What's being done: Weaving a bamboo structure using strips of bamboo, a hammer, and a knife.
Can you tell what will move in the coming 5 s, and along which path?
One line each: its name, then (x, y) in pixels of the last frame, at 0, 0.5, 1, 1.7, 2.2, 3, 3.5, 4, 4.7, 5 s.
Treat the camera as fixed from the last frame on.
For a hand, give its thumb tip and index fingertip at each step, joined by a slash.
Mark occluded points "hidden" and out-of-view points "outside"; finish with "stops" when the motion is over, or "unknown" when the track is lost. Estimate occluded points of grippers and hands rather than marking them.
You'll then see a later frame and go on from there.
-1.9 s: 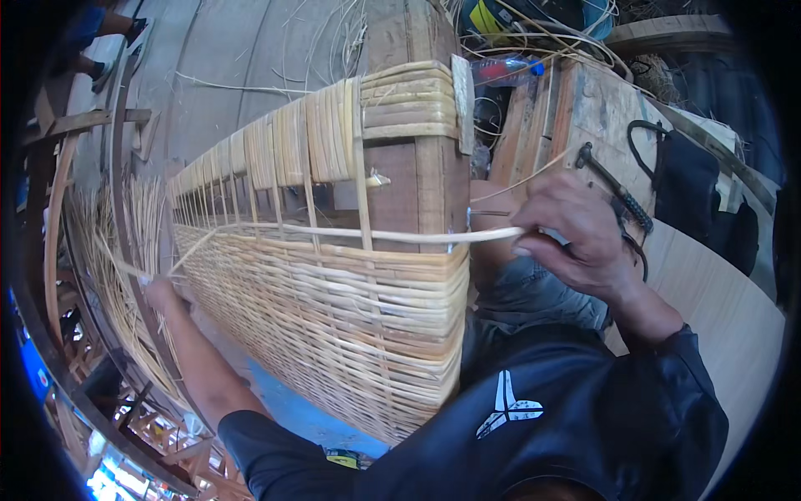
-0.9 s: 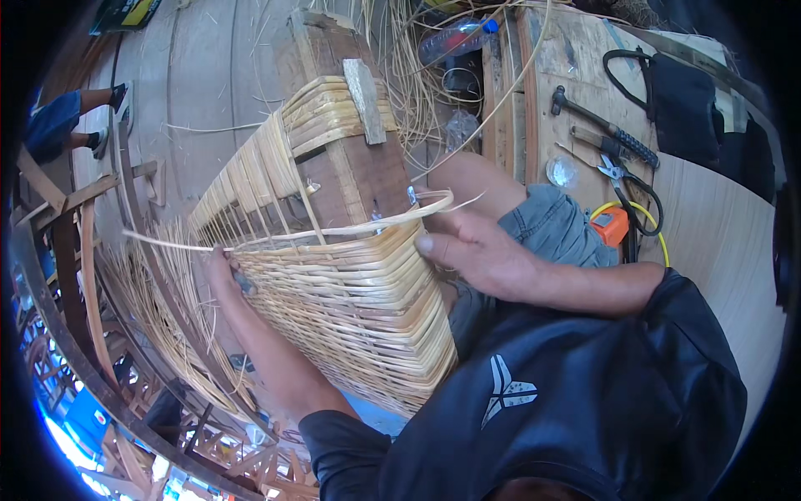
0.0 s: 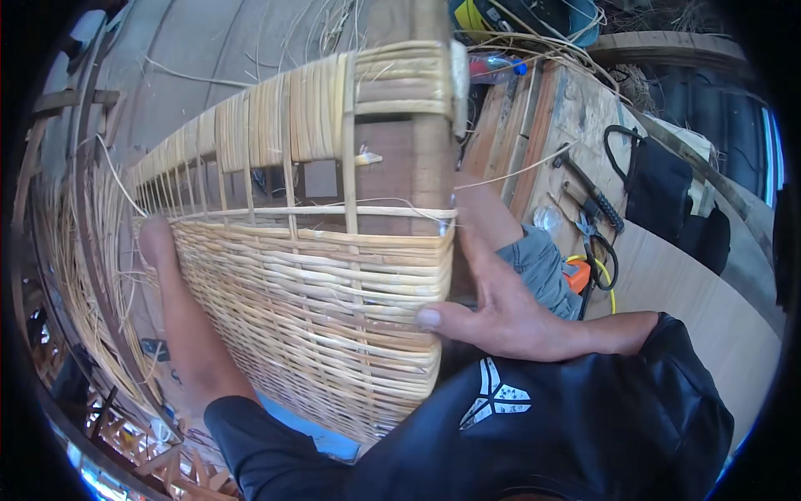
woven bamboo panel on wooden frame: (319, 244) (366, 261) (382, 300) (376, 278) (324, 422) (287, 250) (298, 242) (294, 277) (271, 327) (273, 310)
black-handled knife: hidden hidden hidden hidden (481, 367) (574, 215) (548, 231) (445, 191) (370, 129) (336, 140)
shorter bamboo strip: (282, 210) (249, 216) (252, 237) (282, 225) (256, 347) (239, 200) (242, 197) (222, 235) (178, 292) (179, 279)
left hand: (157, 216)/(159, 226) (361, 245)/(336, 185) (407, 238)/(390, 187) (399, 256)/(384, 213) (520, 359)/(501, 271) (171, 201)/(181, 211) (172, 199)/(178, 214) (229, 213)/(208, 181) (320, 260)/(289, 207) (251, 246)/(222, 202)
right hand: (419, 310)/(433, 200) (399, 286)/(434, 196) (388, 283)/(430, 188) (408, 293)/(436, 193) (522, 393)/(465, 348) (550, 229)/(565, 191) (536, 264)/(544, 203) (449, 154)/(404, 102) (353, 134)/(350, 124) (341, 147)/(342, 103)

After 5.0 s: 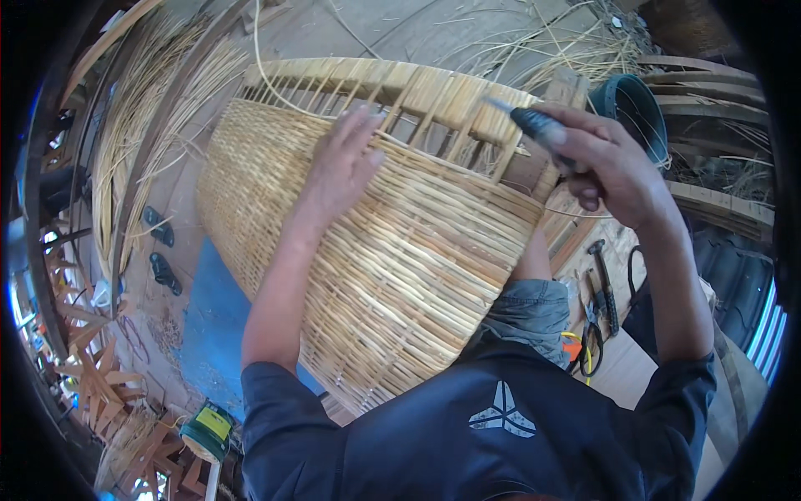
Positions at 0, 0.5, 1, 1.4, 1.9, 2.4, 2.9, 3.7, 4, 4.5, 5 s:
woven bamboo panel on wooden frame: (363, 219) (363, 220) (410, 207) (449, 224) (451, 226) (453, 236) (364, 206) (371, 213) (350, 214) (364, 214) (364, 214)
black-handled knife: (536, 128) (426, 77) (586, 244) (543, 242) (556, 230) (548, 252) (529, 216) (548, 216) (531, 236) (481, 325) (481, 337)
shorter bamboo strip: (357, 125) (352, 126) (435, 137) (508, 170) (519, 172) (518, 175) (338, 130) (333, 153) (331, 144) (386, 135) (386, 135)
long bamboo strip: (588, 215) (588, 215) (588, 215) (588, 215) (588, 215) (588, 215) (588, 215) (588, 215) (588, 215) (588, 215) (647, 225)
left hand: (390, 160)/(384, 119) (354, 148)/(344, 117) (466, 185)/(432, 139) (523, 202)/(484, 145) (520, 201)/(497, 151) (528, 200)/(496, 143) (308, 114)/(303, 122) (284, 99)/(274, 109) (279, 105)/(271, 115) (509, 324)/(509, 306) (493, 344)/(482, 334)
right hand: (557, 128)/(536, 116) (434, 81)/(431, 85) (586, 278)/(574, 250) (544, 268)/(534, 243) (551, 261)/(533, 239) (547, 255)/(538, 241) (521, 209)/(503, 223) (537, 223)/(509, 201) (523, 249)/(510, 230) (508, 348)/(507, 321) (606, 229)/(592, 218)

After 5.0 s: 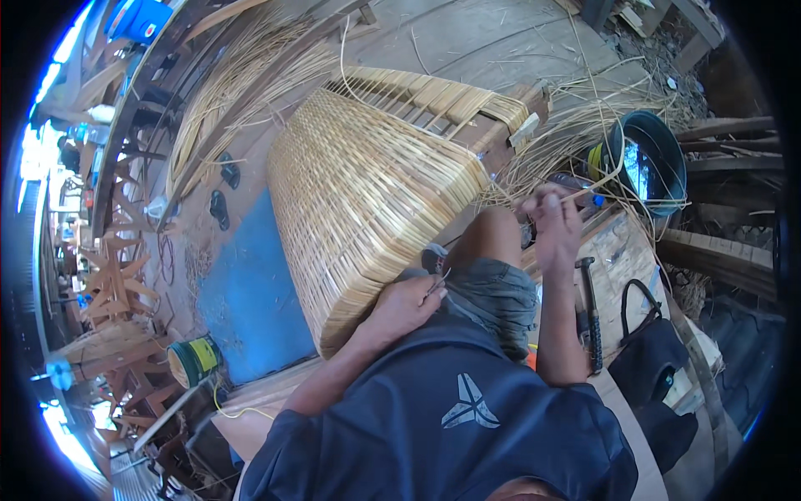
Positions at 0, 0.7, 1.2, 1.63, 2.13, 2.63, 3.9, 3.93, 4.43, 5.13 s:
woven bamboo panel on wooden frame: (369, 182) (369, 182) (369, 182) (369, 182) (376, 173) (368, 170) hidden hidden (393, 169) (393, 171)
black-handled knife: (434, 287) (425, 281) (411, 286) (377, 271) (335, 252) (314, 240) hidden hidden (413, 193) (416, 195)
black hammer: (591, 313) (591, 313) (591, 313) (591, 313) (591, 313) (592, 294) (489, 247) (489, 245) (502, 236) (503, 231)
long bamboo strip: (588, 189) (602, 199) (687, 232) (591, 212) stops
left hand: (442, 294)/(437, 288) (431, 289)/(425, 284) (424, 300)/(426, 298) (389, 272)/(391, 265) (352, 255)/(337, 227) (339, 249)/(326, 220) unknown
right hand: (552, 197)/(540, 187) (569, 200)/(559, 180) (739, 258)/(737, 240) (642, 266)/(637, 258) (594, 303)/(599, 297) (586, 300)/(589, 288) (480, 243)/(473, 218) (484, 243)/(476, 220) (496, 237)/(486, 222) (494, 232)/(488, 209)

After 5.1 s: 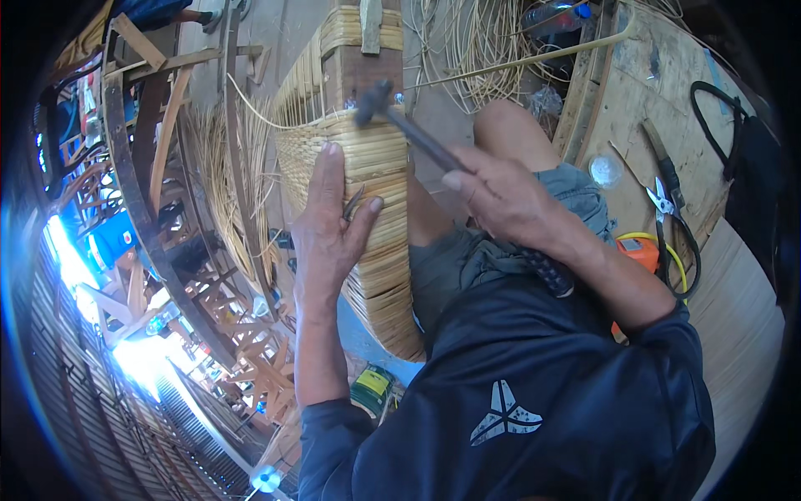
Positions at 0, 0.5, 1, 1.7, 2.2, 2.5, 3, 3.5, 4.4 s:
black-handled knife: (352, 204) (350, 203) (346, 172) (346, 172) (346, 169) (344, 171) (345, 168) (325, 123) (341, 106)
black hammer: (458, 173) (455, 183) (464, 173) (486, 177) (503, 176) (504, 175) (499, 183) (501, 184) (534, 167)
left hand: (372, 201)/(336, 148) (375, 201)/(333, 148) (379, 179)/(327, 119) (376, 176)/(331, 119) (373, 174)/(330, 118) (371, 174)/(328, 118) (370, 172)/(328, 116) (359, 122)/(315, 102) (371, 105)/(324, 111)
right hand: (451, 180)/(434, 152) (438, 183)/(424, 157) (443, 165)/(431, 145) (466, 164)/(452, 147) (486, 176)/(474, 165) (485, 170)/(475, 162) (474, 166)/(473, 159) (477, 162)/(475, 162) (534, 176)/(537, 160)

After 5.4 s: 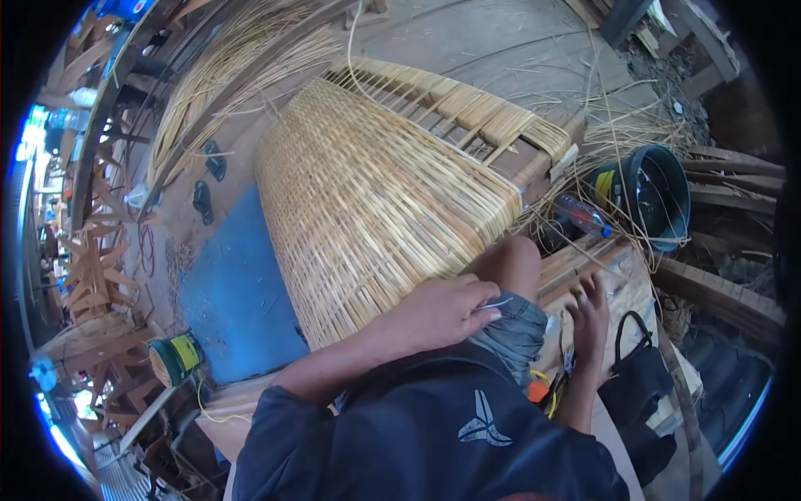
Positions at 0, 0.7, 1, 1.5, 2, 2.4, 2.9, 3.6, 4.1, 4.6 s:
black-handled knife: (493, 304) (481, 287) (497, 314) (379, 292) (459, 294) (398, 259) (465, 260) (454, 126) (429, 108) (393, 89)
long bamboo strip: (588, 257) (600, 316) (737, 338) (542, 294) (555, 326) (481, 250) (571, 225) (488, 150) (487, 144) (479, 151)
left hand: (493, 317)/(494, 295) (491, 301)/(485, 281) (506, 325)/(502, 311) (361, 236)/(405, 233) (465, 257)/(479, 248) (427, 232)/(444, 224) (486, 247)/(495, 245) (462, 130)/(455, 130) (433, 119)/(423, 115) (397, 100)/(395, 101)
right hand: (588, 301)/(594, 280) (650, 326)/(643, 311) (761, 341)/(761, 325) (605, 313)/(589, 296) (623, 291)/(635, 255) (575, 307)/(582, 285) (518, 287)/(509, 295) (506, 147)/(514, 152) (516, 168)/(521, 175) (520, 163)/(520, 170)

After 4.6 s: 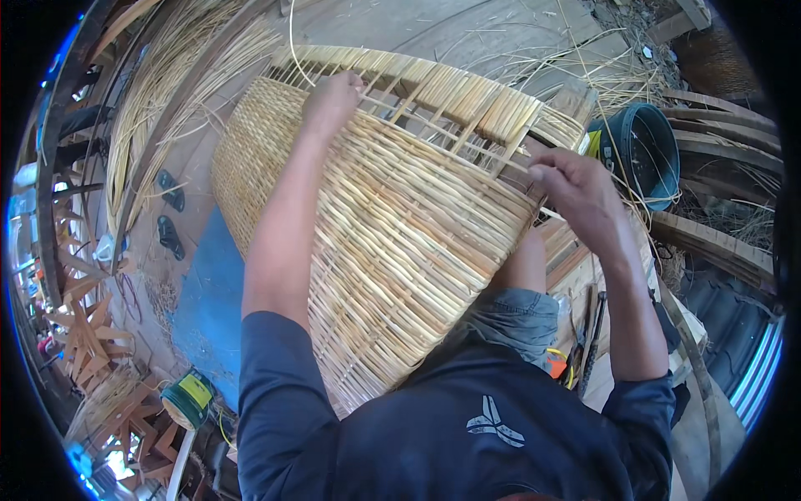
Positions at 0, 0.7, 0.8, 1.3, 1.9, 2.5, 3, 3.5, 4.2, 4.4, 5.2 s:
black-handled knife: (355, 79) (367, 81) (369, 80) (330, 105) hidden hidden hidden hidden hidden hidden hidden
long bamboo strip: (476, 147) (469, 149) (468, 145) (461, 140) (485, 153) (505, 164) (485, 164) (495, 165) (489, 176) (483, 168) (461, 180)
left hand: (363, 92)/(360, 93) (384, 100)/(362, 105) (384, 100)/(363, 101) (364, 89)/(365, 95) (235, 86)/(231, 80) (342, 100)/(340, 92) (221, 106)/(216, 111) (333, 104)/(334, 98) (295, 90)/(294, 86) (326, 88)/(311, 99) (284, 87)/(273, 93)
right hand: (538, 170)/(534, 174) (547, 192)/(542, 187) (547, 193)/(543, 188) (537, 175)/(534, 173) (572, 238)/(566, 206) (649, 334)/(655, 299) (617, 302)/(624, 281) (653, 311)/(650, 304) (622, 284)/(618, 268) (639, 279)/(625, 278) (557, 257)/(563, 219)

